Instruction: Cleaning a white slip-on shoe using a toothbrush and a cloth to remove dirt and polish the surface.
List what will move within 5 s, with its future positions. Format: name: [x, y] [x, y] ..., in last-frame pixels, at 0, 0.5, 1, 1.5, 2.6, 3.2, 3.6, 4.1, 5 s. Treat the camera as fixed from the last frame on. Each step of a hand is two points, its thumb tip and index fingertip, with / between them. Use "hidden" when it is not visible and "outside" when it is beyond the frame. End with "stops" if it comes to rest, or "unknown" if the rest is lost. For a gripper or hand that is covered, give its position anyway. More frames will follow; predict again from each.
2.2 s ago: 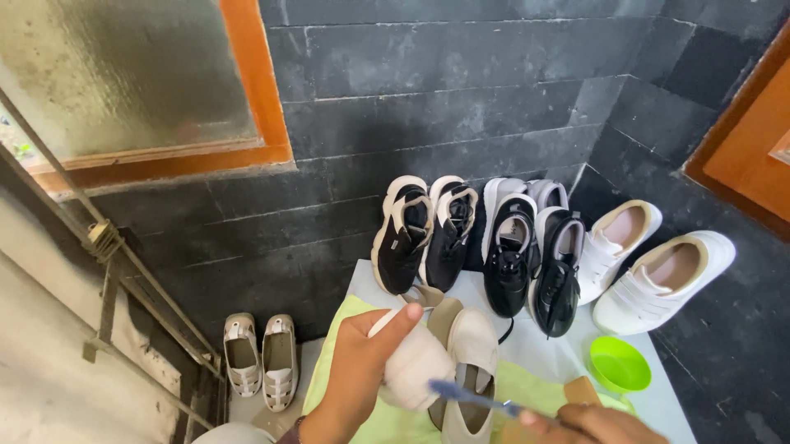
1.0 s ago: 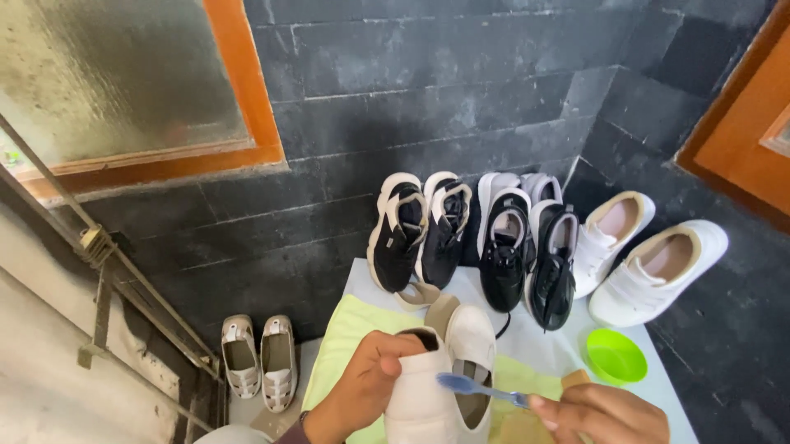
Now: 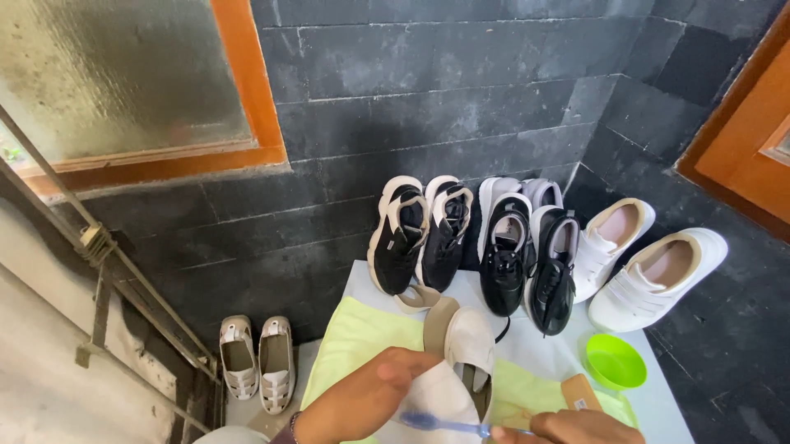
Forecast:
white slip-on shoe: [434, 407] [427, 388] [408, 363] [408, 363] [465, 371] [457, 325] [421, 294] [427, 304] [488, 288]
blue toothbrush: [459, 427] [487, 386] [461, 389] hidden [531, 370] [547, 316] [471, 353] [480, 353] [526, 318]
left hand: [394, 360]/[447, 389] [350, 337]/[434, 368] [267, 372]/[360, 380] [229, 361]/[341, 380] [379, 353]/[439, 372] [337, 315]/[453, 316] [301, 300]/[411, 307] [306, 307]/[424, 311] [398, 260]/[481, 288]
right hand: [504, 433]/outside [523, 414]/[532, 423] [492, 421]/[508, 420] unknown

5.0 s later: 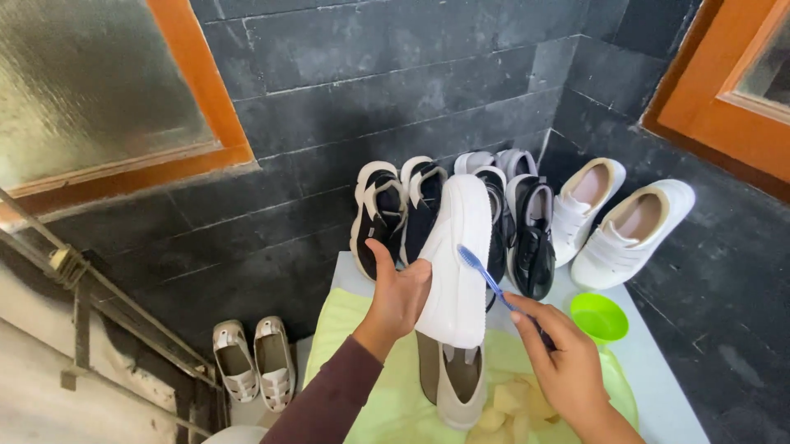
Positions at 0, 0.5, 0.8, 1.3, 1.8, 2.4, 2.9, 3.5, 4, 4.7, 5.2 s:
white slip-on shoe: [457, 263] [460, 262] [458, 255] [474, 267] [464, 265] [456, 250] [463, 267] [469, 288] [466, 284] [473, 295] [472, 309]
blue toothbrush: [495, 287] [497, 300] [504, 308] [516, 288] [511, 299] [485, 330] [467, 353] [515, 287] [508, 302] [543, 276] [556, 274]
left hand: [366, 246]/[451, 264] [355, 249]/[421, 281] [355, 246]/[403, 281] [364, 254]/[432, 279] [362, 261]/[414, 296] [345, 256]/[395, 289] [348, 255]/[400, 288] [358, 261]/[430, 296] [348, 268]/[443, 295] [359, 274]/[451, 302] [353, 268]/[403, 310]
right hand: [515, 324]/[508, 303] [525, 339]/[518, 322] [533, 342]/[524, 325] [543, 321]/[538, 303] [534, 332]/[533, 323] [526, 359]/[524, 362] [513, 374]/[505, 375] [545, 333]/[539, 324] [547, 338]/[545, 341] [565, 319]/[564, 318] [573, 317]/[575, 301]

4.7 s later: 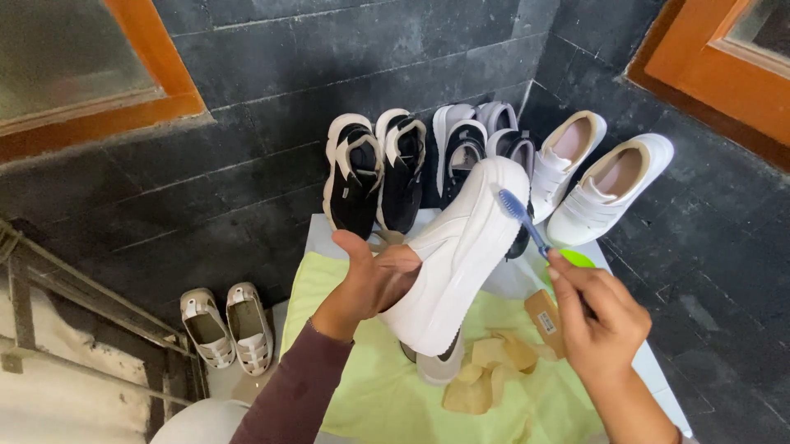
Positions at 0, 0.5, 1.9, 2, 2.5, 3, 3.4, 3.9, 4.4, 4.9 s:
white slip-on shoe: [459, 254] [458, 269] [461, 234] [470, 247] [463, 257] [456, 245] [446, 238] [440, 232] [443, 236] [432, 219]
blue toothbrush: [533, 232] [547, 230] [483, 275] [528, 240] [511, 255] [488, 281] [479, 286] [469, 295] [462, 308] [448, 326]
left hand: [336, 236]/[436, 262] [329, 230]/[385, 272] [353, 276]/[452, 267] [352, 277]/[439, 286] [316, 254]/[404, 285] [308, 245]/[391, 277] [317, 233]/[381, 270] [309, 237]/[382, 270] [307, 239]/[382, 271] [296, 242]/[379, 268]
right hand: [554, 276]/[554, 275] [563, 274]/[566, 257] [517, 315]/[516, 318] [546, 295]/[548, 295] [533, 305]/[532, 307] [515, 323]/[514, 324] [509, 329]/[506, 331] [502, 343]/[500, 345] [497, 349]/[497, 352] [490, 357]/[481, 347]

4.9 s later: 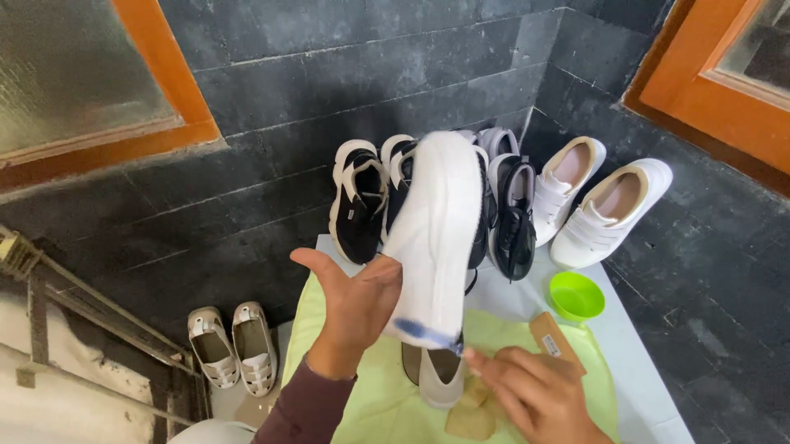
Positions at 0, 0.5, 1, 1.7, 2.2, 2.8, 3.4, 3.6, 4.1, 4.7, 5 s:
white slip-on shoe: [434, 238] [479, 251] [462, 296] [434, 272] [431, 279] [449, 287] [425, 286] [437, 290] [429, 291] [423, 295] [418, 291]
blue toothbrush: [449, 343] [528, 281] [510, 291] [462, 307] [484, 288] [512, 273] [481, 298] [502, 280] [477, 296] [507, 274] [509, 272]
left hand: [304, 259]/[383, 285] [410, 315]/[455, 302] [335, 278]/[431, 304] [325, 320]/[438, 265] [351, 335]/[437, 271] [447, 375]/[456, 286] [476, 408]/[457, 296] [490, 425]/[469, 298] [490, 421]/[463, 308] [502, 412]/[468, 302] [502, 405]/[465, 302]
right hand: [491, 375]/[482, 364] [537, 321]/[537, 296] [535, 336]/[531, 318] [507, 354]/[492, 341] [527, 334]/[512, 318] [538, 323]/[525, 306] [524, 344]/[506, 323] [535, 331]/[523, 317] [523, 339]/[506, 316] [543, 321]/[530, 307] [541, 327]/[526, 308]

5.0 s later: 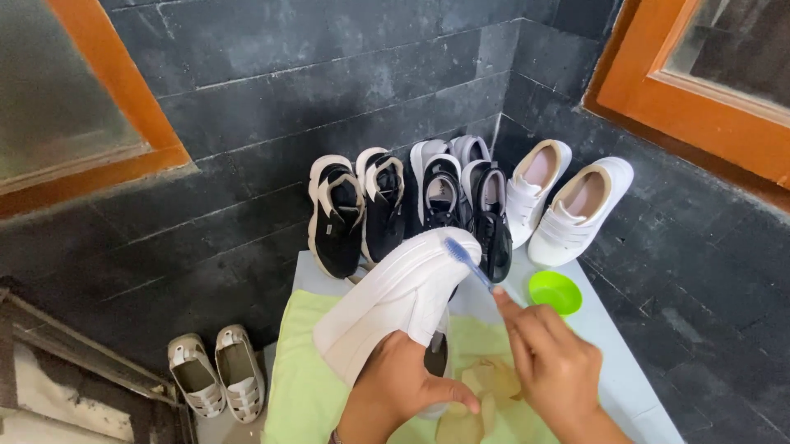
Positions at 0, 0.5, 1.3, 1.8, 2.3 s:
white slip-on shoe: [395, 302] [400, 300] [401, 290] [419, 290] [410, 292]
blue toothbrush: [481, 276] [439, 320] [422, 339] [438, 324] [460, 301]
left hand: [482, 408]/[443, 309] [463, 407]/[436, 315] [398, 382]/[416, 306] [326, 376]/[424, 302] [288, 366]/[420, 292]
right hand: [516, 327]/[500, 310] [484, 358]/[460, 332] [473, 372]/[448, 347] [476, 362]/[458, 342] [493, 348]/[487, 344]

